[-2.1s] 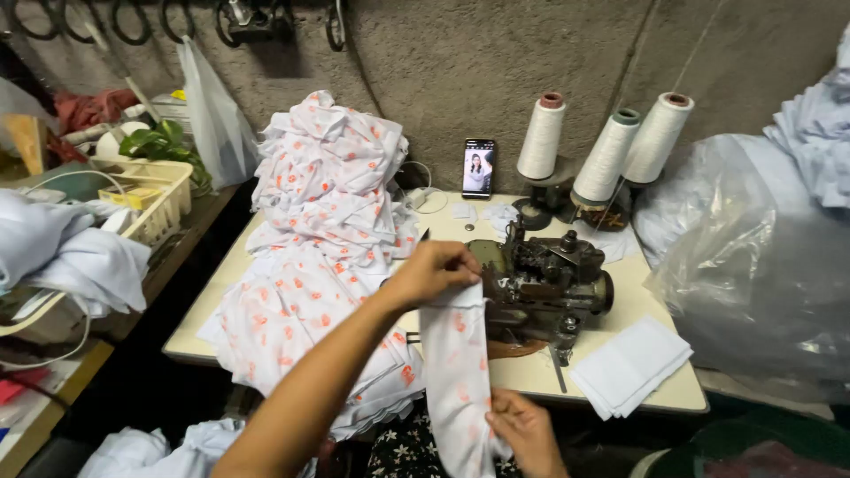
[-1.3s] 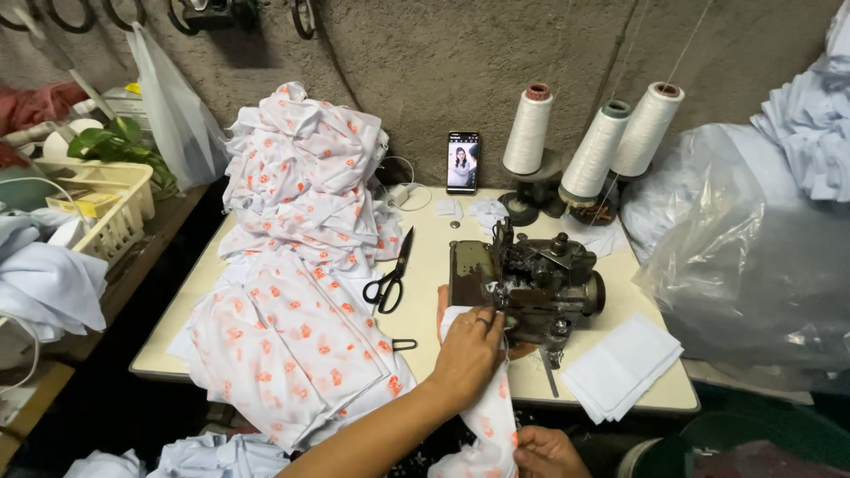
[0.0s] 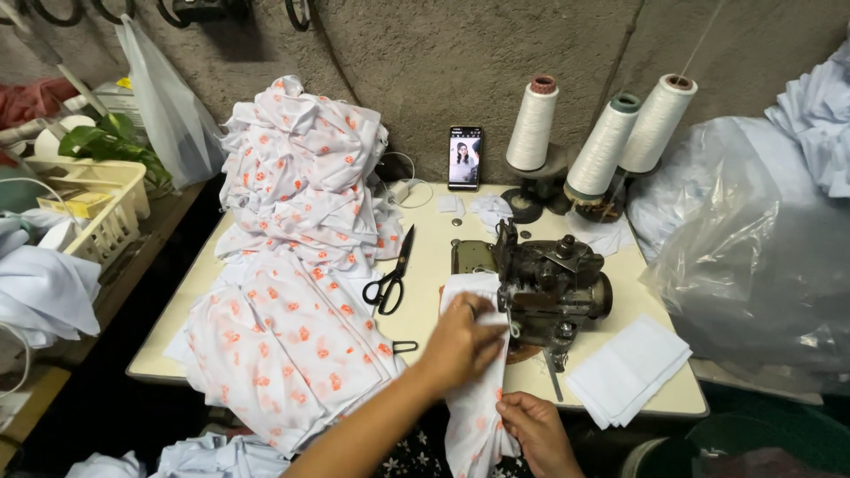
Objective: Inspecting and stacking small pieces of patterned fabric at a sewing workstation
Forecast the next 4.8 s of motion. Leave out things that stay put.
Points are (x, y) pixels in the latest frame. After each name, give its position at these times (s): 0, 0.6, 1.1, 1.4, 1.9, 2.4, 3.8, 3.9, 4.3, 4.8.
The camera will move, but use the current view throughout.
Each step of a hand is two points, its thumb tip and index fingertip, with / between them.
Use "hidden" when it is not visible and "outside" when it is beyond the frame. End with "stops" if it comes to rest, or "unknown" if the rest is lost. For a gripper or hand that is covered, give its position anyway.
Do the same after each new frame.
small white pants with orange print: (475, 396) (476, 374) (476, 360) (479, 347) (478, 335) (478, 333) (470, 343) (472, 343) (475, 352) (477, 343)
left hand: (504, 339)/(509, 324) (501, 341)/(504, 315) (505, 327)/(482, 269) (491, 303)/(486, 275) (453, 222)/(448, 237) (488, 420)/(474, 406) outside/(511, 471) (511, 457)/(504, 456) (508, 477)/(507, 474) outside
right hand: (499, 406)/(498, 411) (504, 369)/(503, 373) (505, 365)/(504, 374) (500, 382)/(493, 378) (503, 434)/(510, 416) (508, 432)/(507, 418) (537, 432)/(505, 426) (512, 456)/(502, 439) (531, 466)/(523, 461) outside/(524, 476)

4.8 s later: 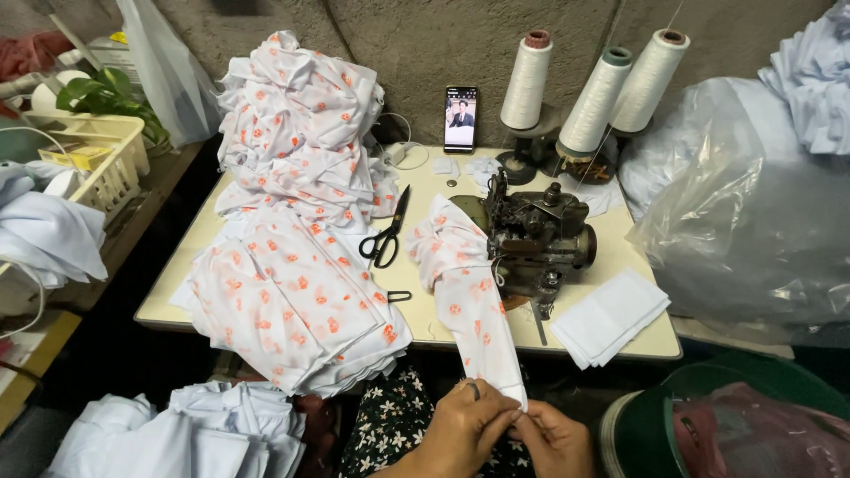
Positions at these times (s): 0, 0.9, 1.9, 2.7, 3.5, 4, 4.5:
small white pants with orange print: (465, 285) (477, 308) (482, 296) (465, 267) (469, 263) (466, 243) (459, 226)
left hand: (513, 411)/(518, 406) (465, 307)/(430, 287) (498, 281)/(496, 262) (497, 283)/(501, 263) (476, 219)/(477, 209) (459, 193)/(457, 193) (447, 169)/(442, 172)
right hand: (514, 414)/(506, 406) (554, 403)/(553, 388) (524, 406)/(527, 399) (482, 357)/(488, 357) (488, 308)/(491, 297) (492, 286)/(491, 270) (491, 287)/(494, 262)

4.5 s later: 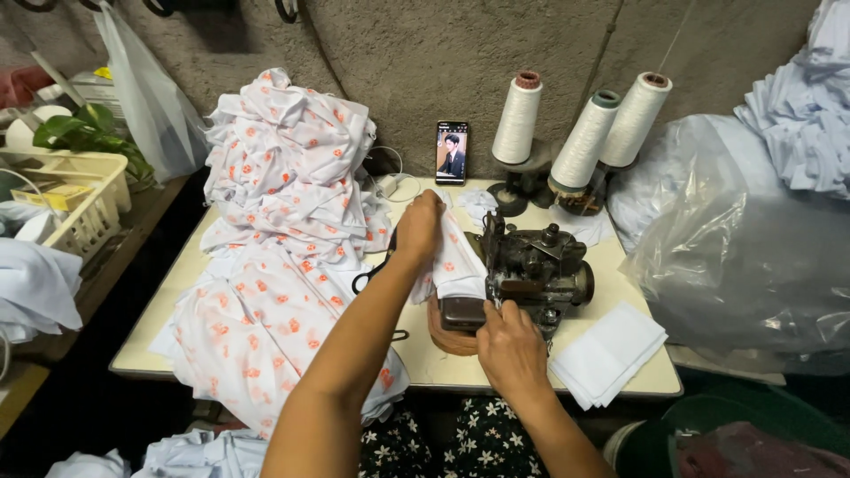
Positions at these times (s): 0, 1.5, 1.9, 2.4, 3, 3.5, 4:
small white pants with orange print: (454, 263) (510, 412) (458, 449) (413, 450) (387, 474) (258, 330) (258, 338)
left hand: (440, 205)/(436, 208) (425, 444)/(433, 432) outside unknown
right hand: (489, 327)/(490, 300) (574, 376)/(567, 366) (627, 444)/(636, 443) (482, 385)/(424, 405) outside (275, 242)/(269, 224) (332, 343)/(332, 324)

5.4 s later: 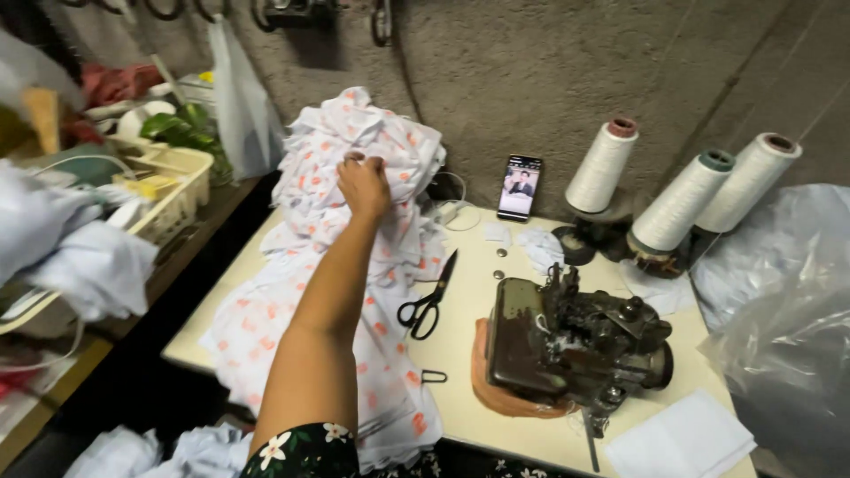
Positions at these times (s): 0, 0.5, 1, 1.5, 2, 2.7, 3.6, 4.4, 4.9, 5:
small white pants with orange print: (353, 117) (358, 109) (388, 137) outside outside outside outside (479, 442) (478, 444) (476, 449)
left hand: (381, 167)/(381, 166) (376, 122)/(378, 101) (356, 62)/(359, 71) outside/(565, 448) (495, 454)/(499, 446) outside outside/(552, 455) (496, 388)/(504, 377) (476, 388)/(484, 382) (479, 397)/(484, 390)

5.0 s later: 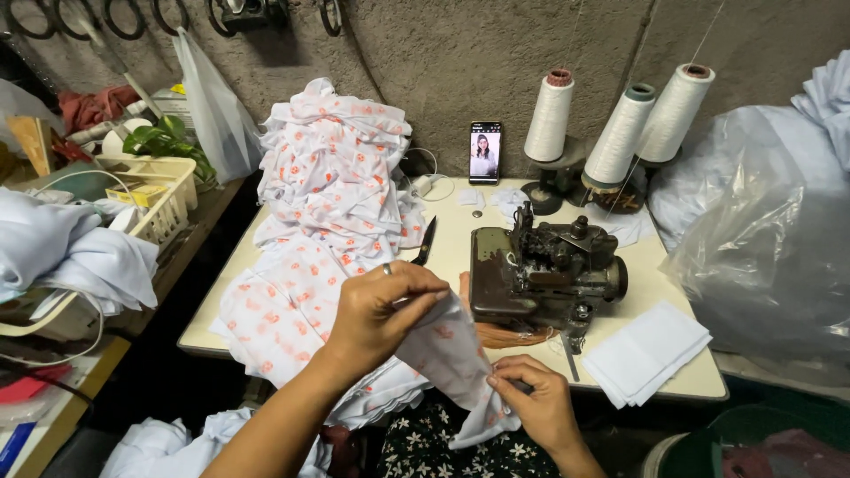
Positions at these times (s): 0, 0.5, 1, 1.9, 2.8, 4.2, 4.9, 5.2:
small white pants with orange print: (454, 358) (455, 371) (483, 375) (506, 385) (499, 369) (497, 323) (505, 333) (508, 327)
left hand: (439, 295)/(442, 287) (463, 306)/(463, 297) (510, 286)/(509, 282) (513, 319)/(522, 292) (521, 311)/(522, 294) (519, 301)/(502, 268) (472, 384)/(460, 385) (543, 400)/(536, 398)
right hand: (491, 381)/(491, 379) (484, 392)/(493, 395) (490, 419)/(490, 426) (534, 431)/(534, 427) (520, 404)/(523, 406) (527, 346)/(520, 346) (568, 426)/(570, 416) (570, 408)/(579, 396)

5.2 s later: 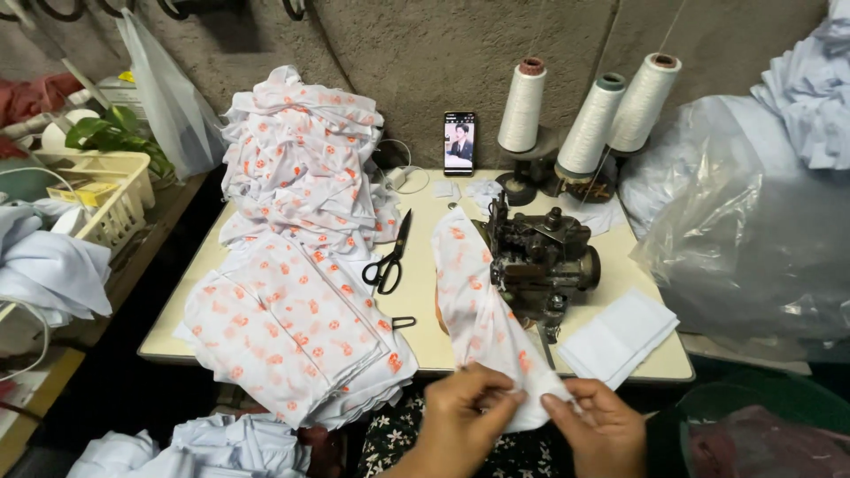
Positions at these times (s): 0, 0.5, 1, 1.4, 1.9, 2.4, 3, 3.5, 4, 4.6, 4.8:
small white pants with orange print: (483, 321) (480, 317) (490, 318) (469, 302) (467, 311) (483, 311) (466, 309) (463, 290) (462, 276) (464, 263) (462, 256)
left hand: (519, 395)/(512, 392) (544, 420)/(548, 414) (522, 378)/(536, 377) (419, 257)/(414, 266) (436, 281)/(423, 274) (503, 305)/(499, 282) (491, 306)/(495, 286) (493, 313)/(495, 286) (479, 273)/(476, 260) (459, 217)/(454, 214) (448, 210)/(446, 209)
right hand: (546, 399)/(555, 386) (551, 419)/(549, 402) (564, 397)/(570, 381) (531, 416)/(531, 402) (525, 415)/(524, 412) (575, 419)/(574, 414) (491, 400)/(487, 391) (486, 369)/(484, 361) (490, 336)/(499, 334) (489, 309)/(489, 294) (489, 305)/(492, 285)

